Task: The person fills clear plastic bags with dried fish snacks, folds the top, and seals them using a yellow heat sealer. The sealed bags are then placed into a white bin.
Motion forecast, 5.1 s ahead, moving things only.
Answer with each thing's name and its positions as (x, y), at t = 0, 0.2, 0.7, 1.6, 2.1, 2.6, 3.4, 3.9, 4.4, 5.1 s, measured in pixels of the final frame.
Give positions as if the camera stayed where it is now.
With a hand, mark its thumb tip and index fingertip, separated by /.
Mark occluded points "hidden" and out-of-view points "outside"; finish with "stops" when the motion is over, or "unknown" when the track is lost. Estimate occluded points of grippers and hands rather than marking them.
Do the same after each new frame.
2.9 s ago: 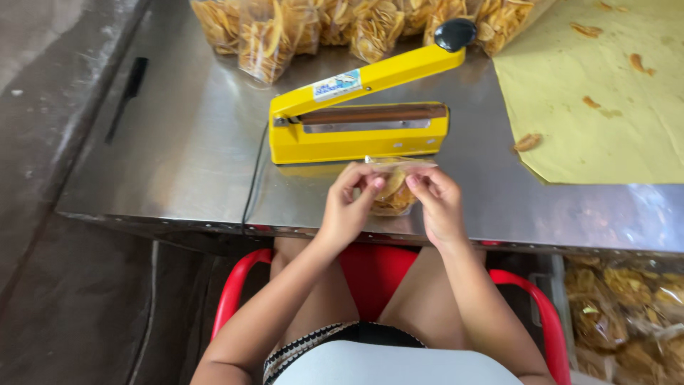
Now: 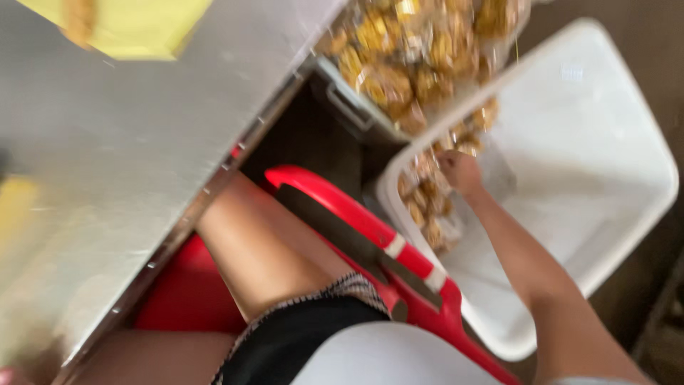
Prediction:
clear bag of fish crackers: (430, 169) (433, 191) hidden hidden hidden hidden hidden hidden hidden hidden
clear bag of fish crackers: hidden hidden outside (91, 231) outside outside outside outside outside (8, 270)
left hand: (59, 292)/(46, 308) (46, 304)/(37, 321) (73, 307)/(38, 305) (140, 260)/outside (3, 336)/outside (2, 347)/outside outside (6, 361)/outside outside outside
right hand: (436, 159)/(439, 160) (465, 80)/(482, 59) outside (141, 279)/(83, 133) outside (23, 288)/outside (4, 297)/outside (43, 278)/(30, 247) outside/(11, 310) outside

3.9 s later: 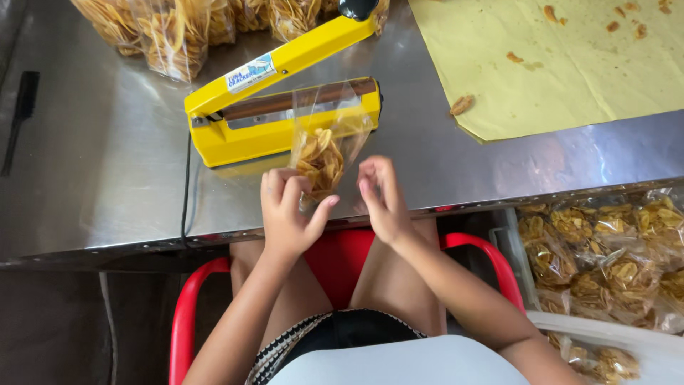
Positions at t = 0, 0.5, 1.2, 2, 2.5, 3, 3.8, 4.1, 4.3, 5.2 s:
clear bag of fish crackers: (322, 160) (327, 169) (347, 168) (347, 181) (352, 177) (349, 176) (342, 206) (340, 176) (345, 176) (346, 185)
left hand: (335, 199)/(308, 191) (321, 177)/(312, 188) (329, 170)/(316, 162) (332, 171)/(325, 168) (365, 192)/(311, 125) (339, 185)/(305, 136) (364, 230)/(321, 209) (345, 183)/(309, 178) (353, 190)/(323, 196) (331, 168)/(318, 165)
right hand: (360, 182)/(361, 167) (344, 177)/(354, 183) (360, 173)/(366, 163) (378, 159)/(378, 160) (374, 135)/(377, 131) outside/(663, 104) (365, 191)/(373, 177) (366, 163)/(374, 161) (379, 163)/(383, 161) (379, 155)/(378, 137)

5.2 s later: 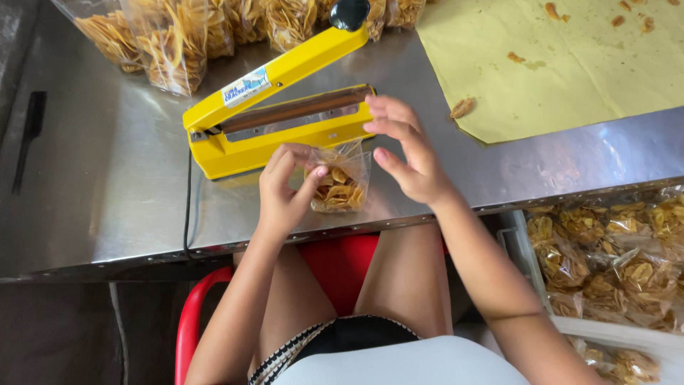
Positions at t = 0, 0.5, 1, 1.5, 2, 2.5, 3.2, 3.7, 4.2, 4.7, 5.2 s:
clear bag of fish crackers: (339, 184) (338, 180) (336, 180) (337, 182) (344, 179) (342, 171) (344, 181) (346, 175) (348, 177) (332, 173) (321, 179)
left hand: (324, 167)/(310, 165) (322, 167)/(310, 162) (322, 168)/(308, 164) (323, 168)/(314, 160) (324, 162)/(316, 161) (325, 176)/(318, 175) (332, 166)/(320, 166) (333, 161)/(318, 133) (335, 150)/(322, 133) (339, 209)/(320, 194) (326, 194)/(281, 175)
right hand: (370, 152)/(368, 134) (370, 141)/(372, 135) (377, 152)/(383, 138) (359, 167)/(360, 165) (369, 156)/(375, 154) (364, 171)/(363, 170) (368, 163)/(373, 162) (370, 159)/(381, 131) (375, 147)/(375, 143) (353, 190)/(354, 175) (352, 171)/(352, 148)

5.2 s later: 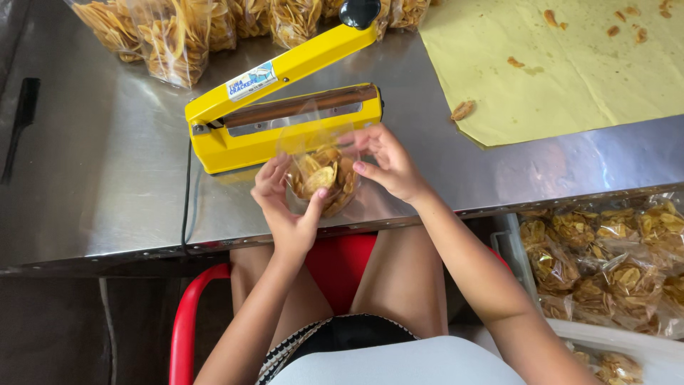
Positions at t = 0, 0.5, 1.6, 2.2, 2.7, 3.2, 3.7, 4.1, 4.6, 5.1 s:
clear bag of fish crackers: (323, 174) (333, 175) (334, 174) (340, 179) (340, 178) (341, 178) (356, 175) (350, 240) (343, 153) (340, 156)
left hand: (328, 189)/(283, 170) (331, 187)/(305, 176) (320, 164)/(294, 142) (317, 154)/(310, 125) (314, 149)/(303, 117) (315, 142)/(314, 135) (319, 178)/(322, 182) (312, 223)/(329, 210) (309, 113)/(301, 90) (264, 33)/(269, 26)
right hand: (354, 167)/(354, 144) (351, 166)/(357, 156) (357, 152)/(361, 147) (360, 154)/(365, 125) (364, 148)/(364, 121) (366, 135)/(367, 120) (393, 155)/(403, 152) (380, 198)/(385, 197) (330, 83)/(329, 76) (331, 96)/(316, 97)

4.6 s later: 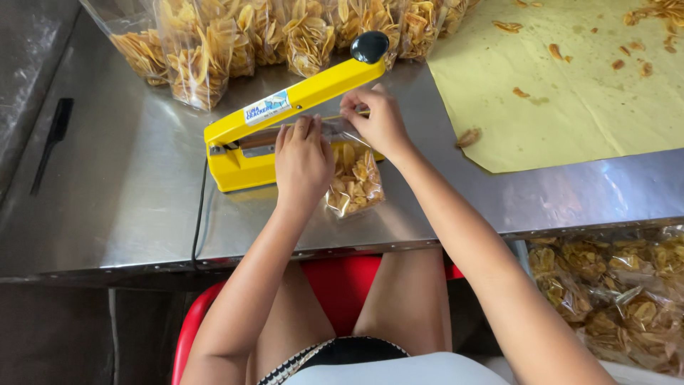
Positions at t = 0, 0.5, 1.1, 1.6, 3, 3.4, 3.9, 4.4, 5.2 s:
clear bag of fish crackers: (353, 178) (349, 179) (345, 175) (341, 183) (337, 185) (335, 180) (335, 180) (340, 179) (341, 187)
yellow heat sealer: (296, 136) (296, 136) (296, 136) (296, 136) (301, 145) (304, 149) (299, 143) (301, 148) (301, 150)
left hand: (322, 139)/(316, 117) (286, 66)/(291, 60) (316, 125)/(314, 126) (313, 125)/(317, 129) (307, 137)/(327, 120) (301, 128)/(326, 122) (303, 96)/(310, 79) (334, 213)/(358, 183) (323, 208)/(315, 184)
right hand: (344, 111)/(343, 104) (344, 123)/(329, 123) (344, 119)/(331, 117) (343, 123)/(345, 115) (353, 87)/(355, 90) (358, 94)/(361, 99) (366, 87)/(361, 92) (365, 94)/(361, 98) (366, 93)/(362, 98)

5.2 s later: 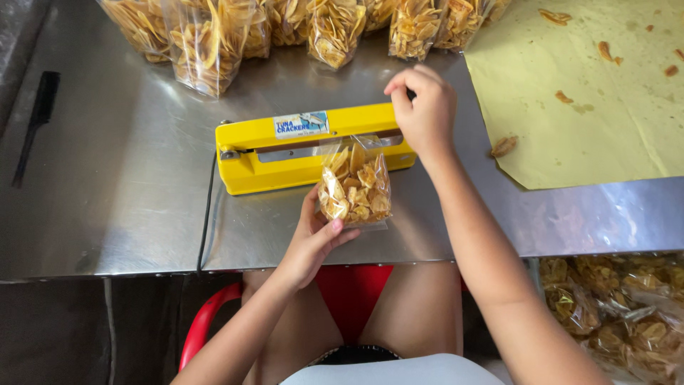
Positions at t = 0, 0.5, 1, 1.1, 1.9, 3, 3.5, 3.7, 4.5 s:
right hand: (397, 86)/(393, 91) (397, 71)/(393, 76) (400, 82)/(396, 87) (403, 77)/(400, 83) (388, 82)/(407, 86) (413, 61)/(407, 55) (364, 113)/(371, 104) (347, 106)/(348, 84) (328, 123)/(335, 99)

